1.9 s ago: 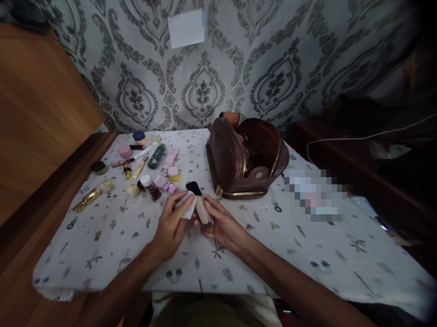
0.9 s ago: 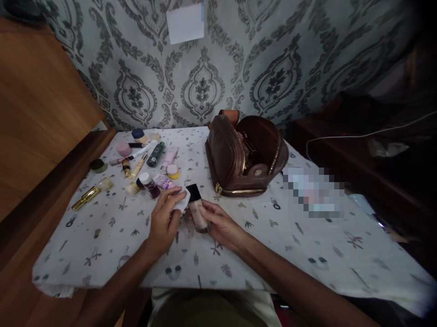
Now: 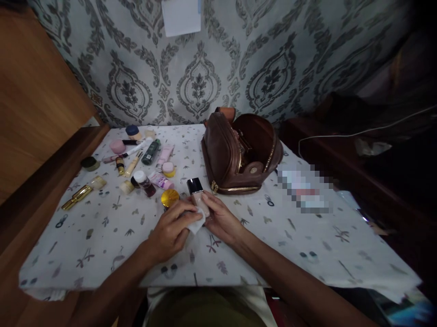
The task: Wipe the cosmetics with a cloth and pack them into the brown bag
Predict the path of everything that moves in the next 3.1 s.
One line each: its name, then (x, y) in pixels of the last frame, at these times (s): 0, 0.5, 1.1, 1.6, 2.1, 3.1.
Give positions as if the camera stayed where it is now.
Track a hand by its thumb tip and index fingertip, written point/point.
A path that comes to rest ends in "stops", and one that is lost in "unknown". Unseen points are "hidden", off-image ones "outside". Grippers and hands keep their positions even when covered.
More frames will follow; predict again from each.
white wiping cloth: (196, 222) (176, 197) (198, 220) (189, 211) (194, 217) (196, 220)
beige foundation bottle with black cap: (198, 198) (194, 208) (200, 196) (196, 204) (200, 200) (201, 200)
left hand: (184, 222)/(205, 217) (172, 203)/(179, 184) (186, 223)/(208, 212) (180, 215)/(196, 199) (185, 219)/(205, 206) (187, 223)/(206, 209)
right hand: (201, 195)/(196, 195) (194, 204)/(187, 200) (202, 194)/(198, 194) (199, 199)/(195, 194) (203, 194)/(198, 196) (206, 193)/(200, 193)

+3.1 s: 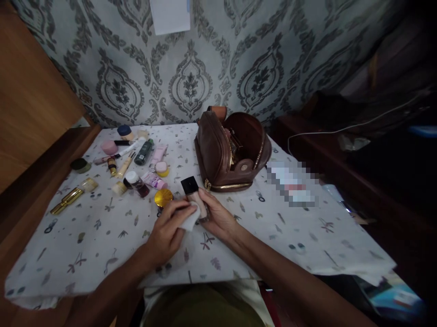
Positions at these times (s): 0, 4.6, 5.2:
white wiping cloth: (190, 218) (189, 218) (157, 214)
left hand: (180, 221)/(199, 206) (181, 218)/(197, 213) (154, 217)/(169, 208)
right hand: (199, 190)/(193, 191) (260, 167)/(254, 170) (201, 202)/(194, 202)

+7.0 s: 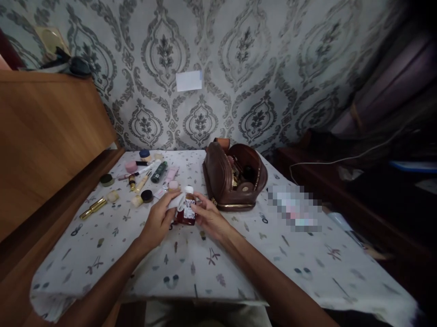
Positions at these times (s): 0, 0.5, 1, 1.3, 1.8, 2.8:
white wiping cloth: (177, 203) (193, 211) (195, 218) (191, 208) (190, 209) (207, 230)
dark red bottle with white cap: (187, 207) (199, 206) (202, 203) (203, 206) stops
left hand: (175, 206)/(182, 193) (184, 216)/(199, 203) (184, 220)/(202, 210) (188, 212)/(197, 199) (189, 213)/(195, 202) (193, 233)/(207, 225)
right hand: (191, 204)/(188, 194) (203, 198)/(197, 198) (206, 194)/(200, 195) (206, 195)/(203, 196) stops

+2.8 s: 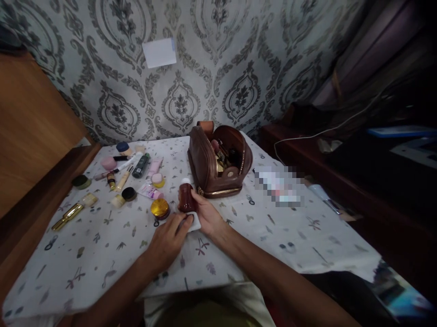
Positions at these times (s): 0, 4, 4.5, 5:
dark red bottle with white cap: (186, 197) (234, 172) (234, 171) hidden
right hand: (188, 188)/(186, 190) (244, 182)/(235, 186) (242, 181)/(236, 184) (236, 174)/(232, 175)

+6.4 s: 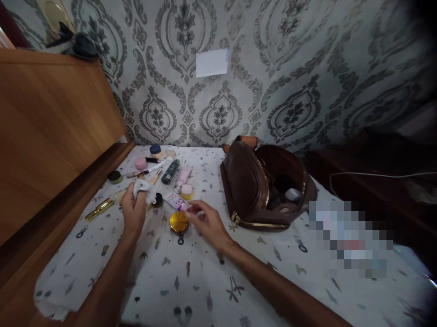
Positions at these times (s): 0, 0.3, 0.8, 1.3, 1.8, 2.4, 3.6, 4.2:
white wiping cloth: (142, 189) (156, 193) (184, 212) (206, 232) (197, 231) (196, 228) (203, 234) (274, 237)
small yellow jar with pink lid: (186, 192) (187, 192) (190, 219) (210, 238) (209, 240) (203, 234) (246, 224) (291, 189)
left hand: (144, 188)/(145, 193) (159, 194)/(161, 195) (181, 215)/(188, 200) (214, 220)/(215, 217) (201, 214)/(203, 217) (204, 226)/(203, 219) (211, 233)/(211, 215) (280, 236)/(291, 218)
right hand: (186, 214)/(186, 205) (185, 199)/(187, 188) (189, 215)/(187, 207) (207, 264)/(205, 238) (218, 267)/(204, 233) (218, 239)/(203, 222) (263, 235)/(251, 217) (299, 196)/(291, 177)

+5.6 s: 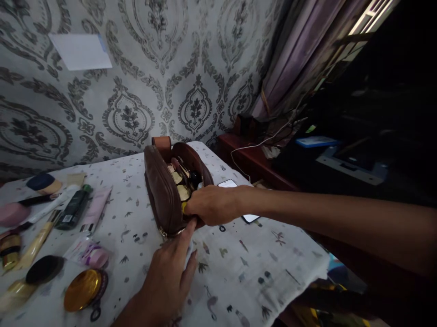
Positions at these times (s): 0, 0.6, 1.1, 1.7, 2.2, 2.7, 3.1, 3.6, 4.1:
small dark bottle with gold band: (10, 250) (10, 250) (10, 250) (10, 250) (10, 250) (10, 250) (3, 254) outside (96, 286)
left hand: (192, 252)/(196, 219) (182, 247)/(192, 215) (161, 224)/(177, 203) (170, 232)/(187, 208) (114, 301)/(129, 280) outside/(16, 264) (16, 253)/(0, 251) outside (86, 292)/(92, 297)
right hand: (201, 220)/(198, 222) (199, 219)/(190, 222) (220, 209)/(204, 215) (210, 250)/(201, 267) (155, 291)/(140, 303) (98, 290)/(89, 281) (104, 287)/(94, 284) (106, 284)/(95, 286) (92, 300)/(82, 281)

